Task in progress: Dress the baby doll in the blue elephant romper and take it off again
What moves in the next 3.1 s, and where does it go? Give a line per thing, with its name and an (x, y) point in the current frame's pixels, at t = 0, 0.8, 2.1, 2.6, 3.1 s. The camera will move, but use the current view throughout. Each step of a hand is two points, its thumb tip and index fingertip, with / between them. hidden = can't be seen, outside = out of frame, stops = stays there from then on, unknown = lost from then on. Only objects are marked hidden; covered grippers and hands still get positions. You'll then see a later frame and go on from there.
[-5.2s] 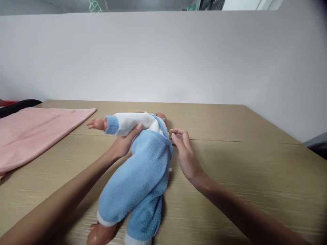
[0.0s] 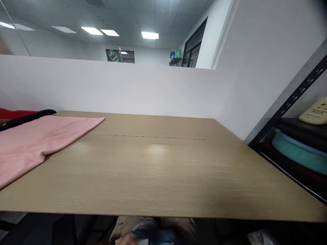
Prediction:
baby doll: hidden (137, 239) hidden (141, 238) outside
blue elephant romper: hidden (155, 238) hidden (162, 235) outside

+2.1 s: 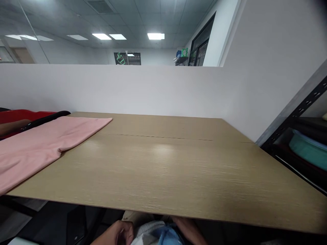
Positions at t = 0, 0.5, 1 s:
baby doll: hidden (145, 234) outside
blue elephant romper: hidden (165, 234) outside

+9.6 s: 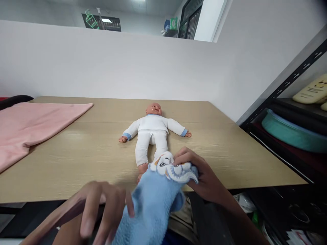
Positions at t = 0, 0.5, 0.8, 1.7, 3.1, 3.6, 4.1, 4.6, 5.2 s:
blue elephant romper: (151, 203) (166, 179) (159, 184) (176, 191) (155, 199) (153, 204) (149, 194) (151, 187) (153, 181)
left hand: (58, 229)/(95, 213) (155, 165)/(155, 155) (154, 159)/(156, 152) (150, 168)/(150, 174) (145, 200)/(157, 191) (137, 204)/(148, 202) (142, 197)/(144, 176) (135, 181)/(134, 176) (134, 169)/(136, 160)
right hand: (176, 176)/(173, 170) (183, 162)/(166, 155) (176, 188)/(164, 155) (184, 168)/(185, 167) (164, 223)/(150, 191) (168, 244)/(137, 194) (143, 209)/(136, 179) (150, 176)/(147, 165) (150, 169)/(148, 164)

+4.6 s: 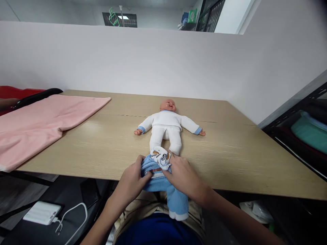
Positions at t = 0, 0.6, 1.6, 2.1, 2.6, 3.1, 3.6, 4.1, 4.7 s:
blue elephant romper: (165, 179) (167, 173) (173, 167) (178, 163) (174, 160) (177, 161) (179, 166) (177, 170) (178, 154)
left hand: (150, 171)/(148, 167) (149, 161)/(151, 152) (174, 152)/(176, 150) (179, 154)/(178, 155) unknown
right hand: (164, 168)/(161, 158) (165, 162)/(163, 157) (181, 163)/(174, 154) (192, 159)/(180, 156) (190, 158)/(180, 159) (183, 166)/(178, 159) (189, 165)/(190, 158) (187, 171)/(186, 158) (192, 159)/(192, 151)

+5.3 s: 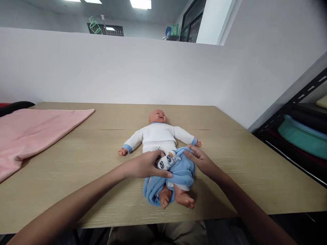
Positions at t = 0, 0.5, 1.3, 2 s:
blue elephant romper: (171, 176) (169, 168) (165, 158) (162, 155)
left hand: (173, 179)/(164, 165) (157, 166)/(158, 162) (150, 144)/(148, 146) (153, 133)/(154, 132)
right hand: (184, 152)/(181, 155) (177, 144)/(176, 143) (174, 138)/(175, 137) (174, 134)/(174, 138)

